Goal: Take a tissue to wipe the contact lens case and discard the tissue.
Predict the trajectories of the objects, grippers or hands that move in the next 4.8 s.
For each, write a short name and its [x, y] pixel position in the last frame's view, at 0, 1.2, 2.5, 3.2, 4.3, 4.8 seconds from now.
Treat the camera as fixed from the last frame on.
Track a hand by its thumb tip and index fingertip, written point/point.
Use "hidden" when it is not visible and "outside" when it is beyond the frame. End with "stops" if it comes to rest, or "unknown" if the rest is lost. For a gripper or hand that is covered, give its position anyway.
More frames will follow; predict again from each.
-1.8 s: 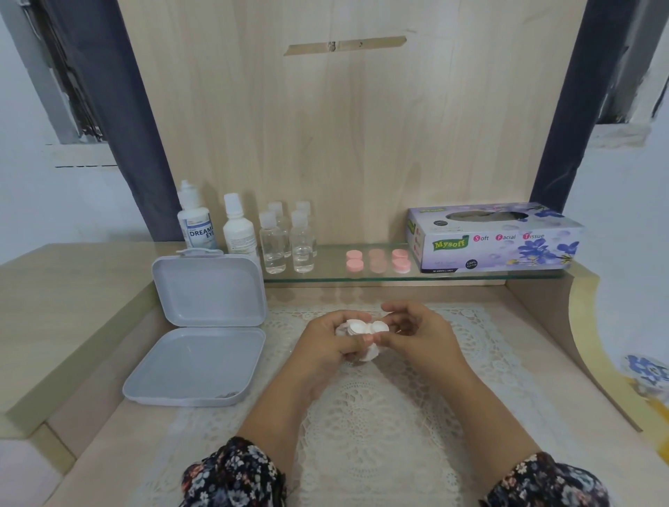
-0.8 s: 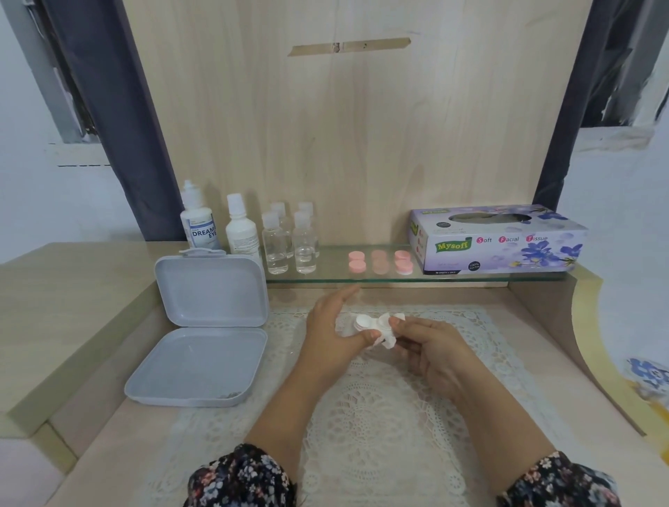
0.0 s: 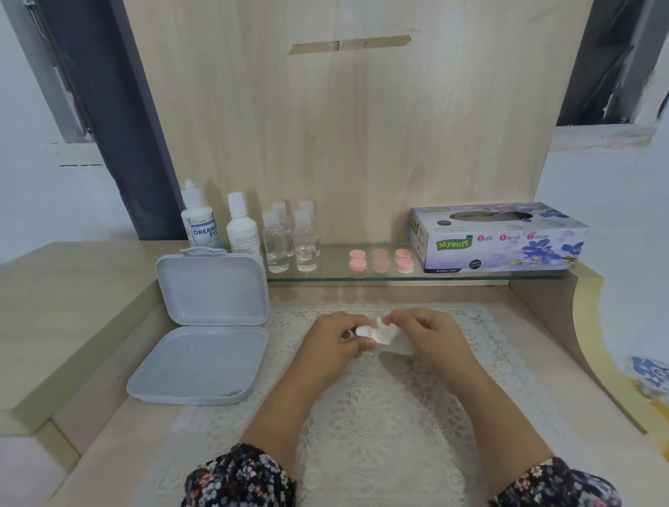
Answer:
white tissue: [395, 340] [383, 322] [392, 351] [380, 326] [388, 320] [386, 328]
white contact lens case: [372, 332] [368, 327] [375, 334] [364, 322] [370, 324] [373, 318]
left hand: [377, 339]/[383, 324] [375, 325]/[375, 314] [382, 337]/[386, 324] [371, 321]/[366, 309] [376, 325]/[375, 309] [377, 320]/[379, 306]
right hand: [391, 313]/[381, 320] [380, 323]/[378, 313] [392, 338]/[378, 330] [389, 324]/[376, 315] stops

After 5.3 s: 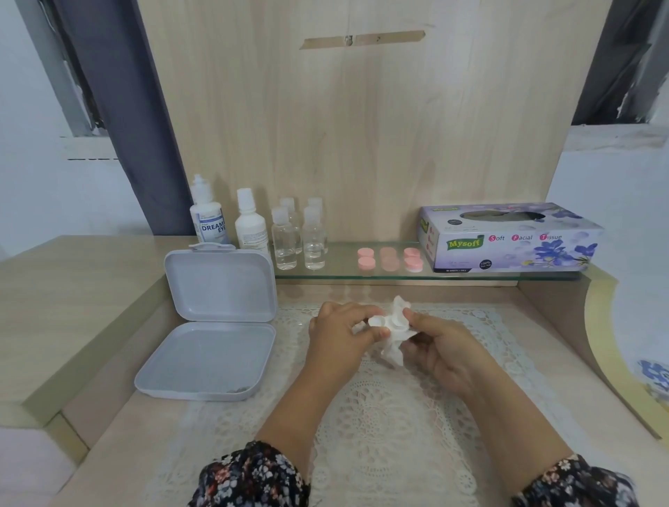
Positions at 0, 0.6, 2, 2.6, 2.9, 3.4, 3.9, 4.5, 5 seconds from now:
white tissue: [398, 330] [379, 339] [376, 338] [389, 325] [389, 330] [383, 327] [348, 328] [338, 331] [237, 381]
white contact lens case: [384, 322] [387, 317] [396, 317] [400, 324] [399, 330] [396, 328] [384, 354] stops
left hand: [389, 324]/[390, 308] [376, 321]/[370, 305] [373, 317]/[382, 319] [373, 336]/[397, 323] [382, 342]/[397, 330] [380, 332]/[390, 329] [343, 309]/[344, 314] [320, 337]/[333, 320] [245, 373]/[227, 376]
right hand: [401, 316]/[393, 323] [390, 327]/[384, 308] [389, 327]/[391, 305] [388, 340]/[383, 318] [386, 343]/[382, 322] [385, 341]/[381, 319] [386, 361]/[388, 349] [332, 355]/[331, 313] [244, 380]/[245, 374]

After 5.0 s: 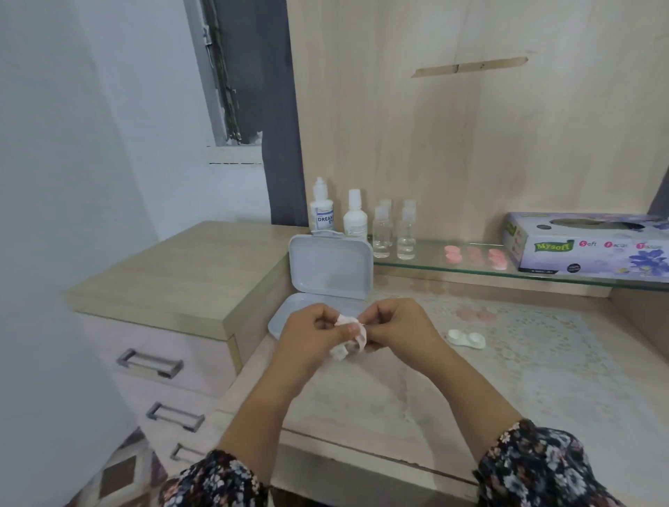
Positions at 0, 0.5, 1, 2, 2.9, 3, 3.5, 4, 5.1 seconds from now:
white tissue: [350, 333] [225, 393] outside hidden hidden hidden hidden hidden hidden
left hand: [357, 327]/[342, 329] [233, 380]/[222, 382] outside/[96, 500] outside [224, 383]/[237, 387] [268, 370]/[280, 372] [409, 342]/[421, 343] [428, 321]/[439, 320] [458, 344]/[457, 329]
right hand: [355, 333]/[355, 329] [231, 385]/[238, 378] [108, 495]/[116, 488] outside [228, 395]/[219, 379] [276, 380]/[265, 366] [422, 356]/[413, 343] [502, 322]/[492, 315] [487, 332]/[472, 324]

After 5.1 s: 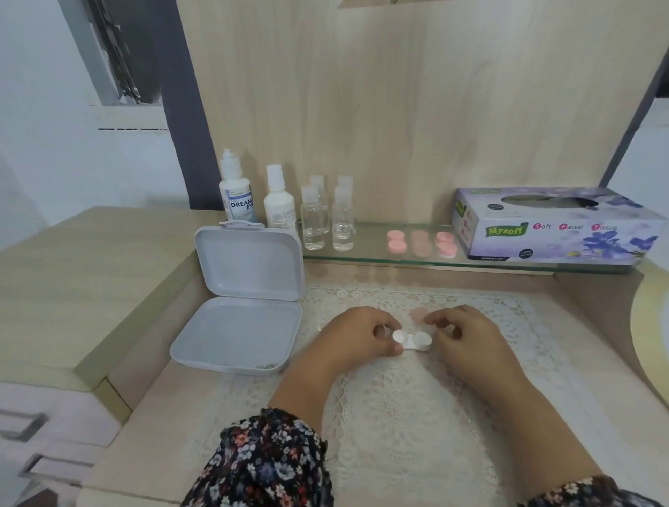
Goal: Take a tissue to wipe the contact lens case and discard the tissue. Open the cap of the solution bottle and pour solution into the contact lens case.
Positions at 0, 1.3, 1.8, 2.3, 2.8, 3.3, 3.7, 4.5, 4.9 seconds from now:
white contact lens case: [412, 340] [415, 360] [415, 360] [415, 360] [415, 360] [415, 360] [406, 357] [413, 359] [413, 359]
white solution bottle: [280, 209] [280, 209] [280, 209] [285, 211] [293, 151] [374, 308] [378, 316] [371, 305] [371, 306]
white bottle cap: [275, 177] [275, 177] [275, 177] [277, 174] [285, 86] [373, 263] [378, 275] [406, 291] [406, 295]
left hand: [404, 348]/[404, 328] [403, 344]/[406, 342] [300, 211]/[306, 202] [288, 185]/[272, 187] [301, 97]/[281, 105] [386, 275]/[374, 276] [392, 287]/[384, 281] [374, 319]/[381, 282] [367, 319]/[378, 283]
right hand: [436, 331]/[420, 322] [435, 329]/[425, 333] [384, 251]/[381, 262] [337, 202]/[331, 211] [382, 236]/[378, 246] [397, 333]/[399, 338] [392, 372]/[393, 342] [403, 293]/[402, 285] [410, 278]/[405, 268]

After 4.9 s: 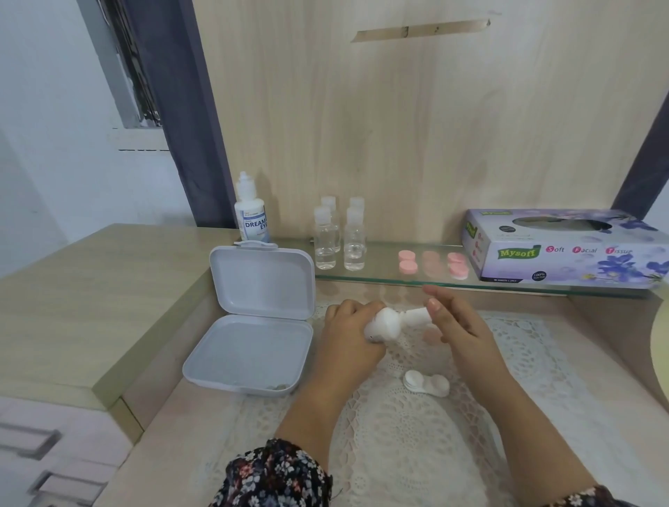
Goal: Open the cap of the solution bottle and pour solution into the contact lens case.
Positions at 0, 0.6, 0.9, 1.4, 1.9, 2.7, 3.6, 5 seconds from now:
white contact lens case: [425, 383] [425, 383] [425, 383] [425, 383] [425, 383] [425, 383] [436, 328] [439, 324]
white solution bottle: [382, 326] [382, 322] [388, 324] [386, 326] [371, 312] [376, 308] [373, 304] [381, 295]
white bottle cap: [418, 317] [420, 310] [431, 307] [429, 308] [426, 315] [399, 339] stops
left hand: [378, 340]/[390, 304] [381, 339]/[389, 298] [398, 350]/[400, 305] [393, 349]/[397, 304] [383, 338]/[387, 301] [399, 328]/[389, 292] [374, 321]/[373, 278] [384, 294]/[380, 277]
right hand: [422, 301]/[417, 290] [427, 315]/[443, 274] [435, 310]/[464, 260] [418, 313]/[426, 283] [421, 322]/[427, 296] [429, 410]/[435, 378] [434, 340]/[431, 325] [437, 333]/[435, 319]

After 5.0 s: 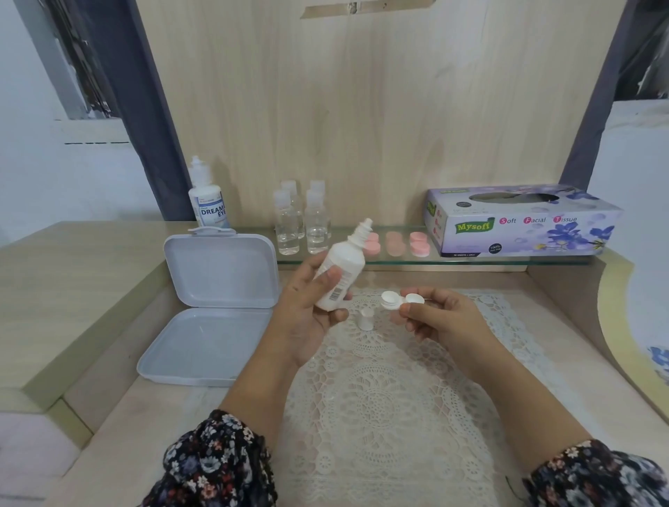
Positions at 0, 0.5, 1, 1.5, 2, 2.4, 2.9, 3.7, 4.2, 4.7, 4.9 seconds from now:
white contact lens case: [402, 301] [403, 300] [397, 304] [393, 306] stops
white solution bottle: [340, 272] [337, 277] [326, 281] [321, 280] [324, 275] stops
left hand: [344, 271]/[342, 257] [317, 262]/[335, 272] [322, 263]/[329, 277] [337, 267]/[334, 275] [344, 266]/[332, 266] stops
right hand: [401, 309]/[398, 296] [401, 308]/[398, 295] [396, 313]/[393, 299] [392, 316]/[389, 302] stops

